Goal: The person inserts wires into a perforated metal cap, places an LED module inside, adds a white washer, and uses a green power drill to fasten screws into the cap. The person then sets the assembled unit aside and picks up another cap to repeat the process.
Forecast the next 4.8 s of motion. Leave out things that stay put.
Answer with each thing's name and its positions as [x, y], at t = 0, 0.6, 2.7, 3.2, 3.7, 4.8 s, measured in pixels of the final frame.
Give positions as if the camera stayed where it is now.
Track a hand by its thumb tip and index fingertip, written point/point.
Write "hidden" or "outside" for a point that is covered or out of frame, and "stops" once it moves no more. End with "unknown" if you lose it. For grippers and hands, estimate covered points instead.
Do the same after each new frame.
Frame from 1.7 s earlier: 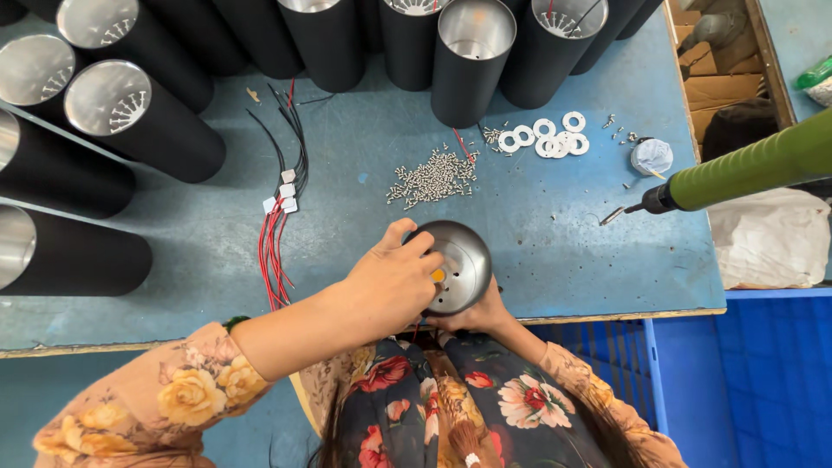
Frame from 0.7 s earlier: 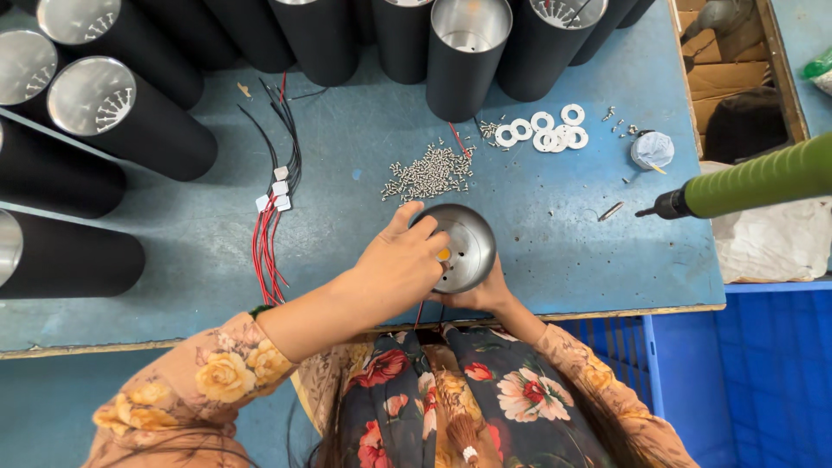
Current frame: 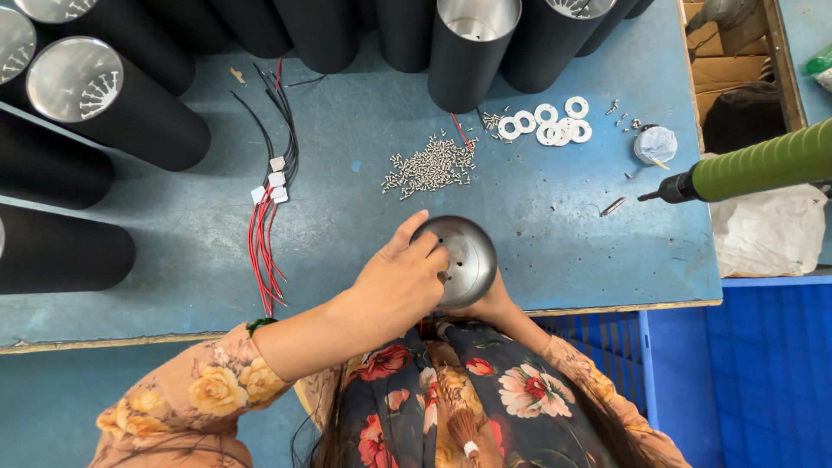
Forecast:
green electric screwdriver: [759, 166] [759, 166] [759, 166] [715, 195] [745, 256] [650, 350]
left hand: [420, 291]/[419, 291] [419, 242]/[434, 196] [374, 211]/[371, 204] [373, 205]/[378, 189] [376, 215]/[376, 208] [426, 284]/[426, 275]
right hand: [429, 310]/[443, 237] [433, 311]/[446, 236] [681, 288]/[748, 258] [801, 180]/[750, 169] outside/[790, 224] [788, 385]/[747, 385]

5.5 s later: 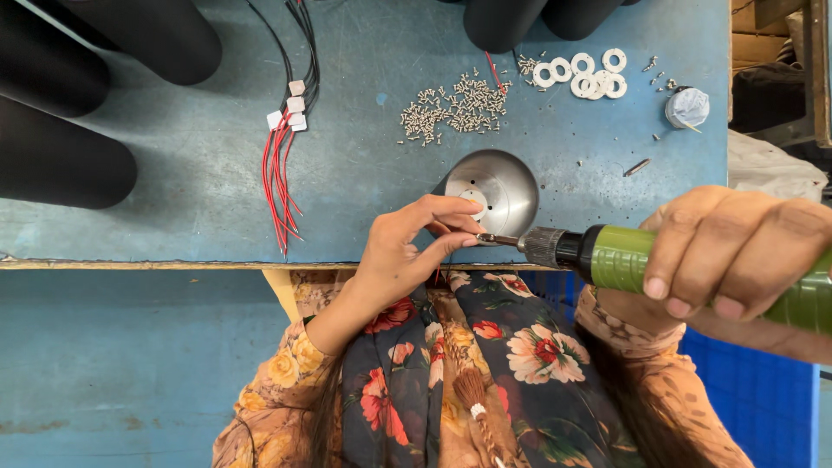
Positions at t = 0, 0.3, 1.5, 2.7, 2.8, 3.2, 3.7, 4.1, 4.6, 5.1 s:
black cylindrical lamp housing with LED: [489, 198] [489, 198] [498, 226] [508, 230] [508, 231] [509, 229] [488, 215] stops
green electric screwdriver: [695, 269] [696, 265] [682, 288] [664, 279] [660, 275] [647, 256] [726, 271] [706, 258] [706, 249] [742, 236]
left hand: [468, 237]/[475, 203] [467, 250]/[470, 186] [456, 240]/[454, 244] [467, 250]/[462, 257] [468, 252]/[464, 258] [472, 246]/[468, 253] [438, 196]/[449, 157] [406, 161]/[408, 157] [400, 161]/[399, 158] [416, 154]/[412, 146]
right hand: outside/[753, 313] [829, 336]/[781, 286] [791, 363]/[691, 267] [739, 343]/[641, 255] [732, 323]/[635, 252] [698, 276]/[636, 256] [825, 290]/[785, 269] [815, 329]/[708, 227] [808, 307]/[706, 224] outside/[757, 211]

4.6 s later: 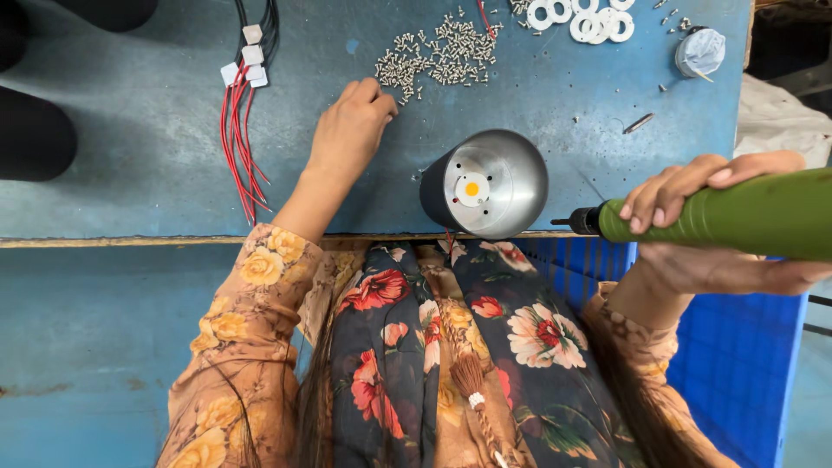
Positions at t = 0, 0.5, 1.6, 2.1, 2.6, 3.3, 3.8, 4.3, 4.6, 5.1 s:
black cylindrical lamp housing with LED: [485, 185] [485, 185] [485, 185] [485, 185] [486, 182] [490, 183] [468, 175] [457, 160] [460, 160] [466, 167]
green electric screwdriver: [728, 216] [772, 201] [745, 162] [741, 165] [705, 181] [715, 184] [777, 152] [730, 154] [711, 145] [702, 146]
small silver screw: hidden [410, 102] [484, 147] [488, 148] [480, 177] [483, 176] [504, 178] [473, 167] [466, 160] [462, 159]
left hand: [387, 118]/[387, 115] [404, 109]/[400, 100] [474, 152]/[470, 102] [483, 163]/[486, 98] [468, 234]/[475, 136] [458, 216]/[455, 216] [430, 203]/[437, 210] [414, 195]/[419, 197] [435, 195]/[436, 193] [436, 196]/[433, 200]
right hand: outside/[731, 187] outside/[793, 173] outside outside outside/[686, 147] outside/[679, 147] outside/[730, 121] outside/[727, 117] outside/[680, 106] [823, 210]/[666, 109]

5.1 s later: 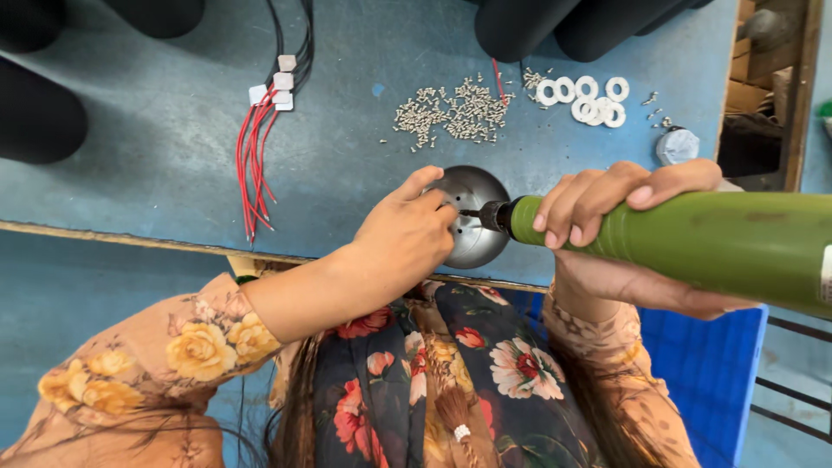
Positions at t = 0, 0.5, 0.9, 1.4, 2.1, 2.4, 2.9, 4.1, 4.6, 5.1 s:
green electric screwdriver: [676, 237] [660, 229] [672, 223] [697, 210] [687, 224] [683, 235] [675, 239] [663, 221] [659, 213] [660, 213]
small silver screw: [463, 212] [461, 209] [466, 202] [470, 192] [475, 201] [475, 208] [468, 210] hidden hidden hidden
left hand: [428, 239]/[425, 242] [427, 239]/[425, 245] [431, 236]/[429, 238] [440, 246]/[436, 242] [445, 245]/[437, 244] [438, 249]/[434, 246] [430, 250]/[422, 250] [439, 251]/[426, 251] stops
right hand: [773, 309]/[648, 200] [752, 301]/[637, 190] [754, 301]/[655, 180] [771, 291]/[668, 171] [770, 306]/[669, 185] [799, 322]/[682, 196] [799, 320]/[669, 203] [750, 290]/[625, 186] [756, 281]/[621, 181] [745, 280]/[617, 182]

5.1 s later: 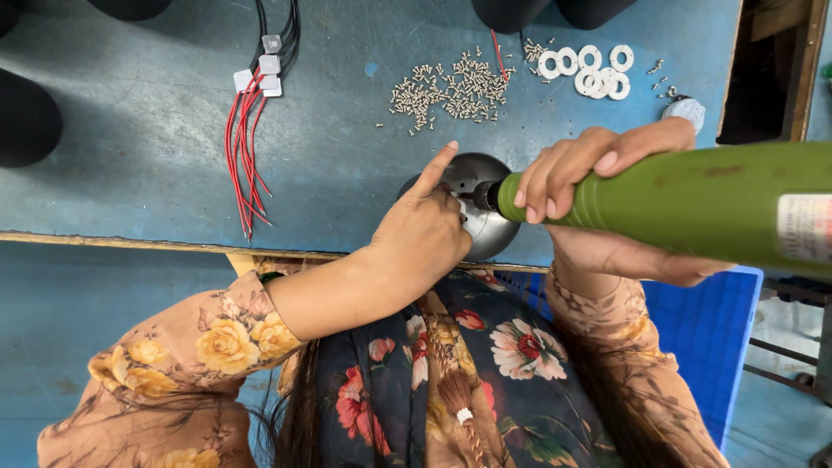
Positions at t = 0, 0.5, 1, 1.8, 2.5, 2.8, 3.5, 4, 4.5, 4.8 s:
black cylindrical lamp housing with LED: [464, 208] [466, 210] [466, 213] [462, 182] [499, 237] [516, 231] [517, 234] [522, 239] stops
green electric screwdriver: [666, 200] [648, 159] [620, 144] [745, 222] [724, 299] [710, 292] [699, 283] [687, 286] stops
small silver screw: hidden hidden hidden [530, 190] [512, 246] [515, 243] hidden hidden hidden hidden
left hand: [437, 235]/[426, 235] [435, 243]/[428, 240] [436, 249]/[429, 253] [413, 208]/[410, 212] [452, 251]/[449, 254] [485, 261]/[485, 258] [478, 245]/[472, 250] [482, 251]/[474, 256] stops
right hand: [750, 269]/[621, 167] [737, 239]/[598, 142] [721, 210]/[580, 143] outside/[789, 169] [803, 331]/[707, 250] [830, 364]/[712, 250] [817, 355]/[703, 245] [813, 370]/[702, 250] [825, 380]/[703, 251] [821, 382]/[705, 250]

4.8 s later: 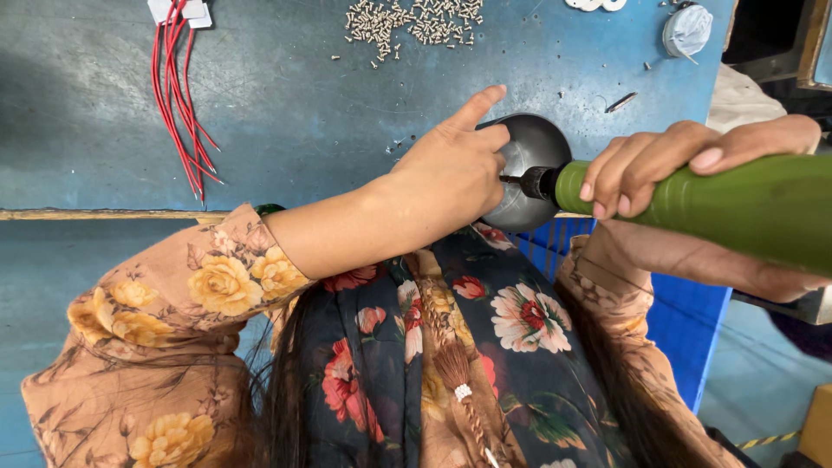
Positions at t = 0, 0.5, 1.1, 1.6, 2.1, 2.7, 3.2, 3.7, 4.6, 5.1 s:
black cylindrical lamp housing with LED: [512, 173] [509, 175] [512, 174] [507, 175] outside outside outside outside stops
green electric screwdriver: [705, 200] [694, 199] [700, 193] outside outside stops
left hand: [467, 191]/[460, 198] [469, 193]/[461, 200] [473, 193]/[465, 198] [464, 217]/[469, 215] outside outside outside outside outside outside
right hand: outside/[715, 163] [831, 278]/[704, 159] outside/[718, 162] [759, 163]/[828, 104] [637, 153]/[736, 160] [479, 154]/[509, 125] [482, 147]/[509, 122] [483, 141]/[505, 116] [473, 155]/[490, 135] [463, 157]/[481, 138]

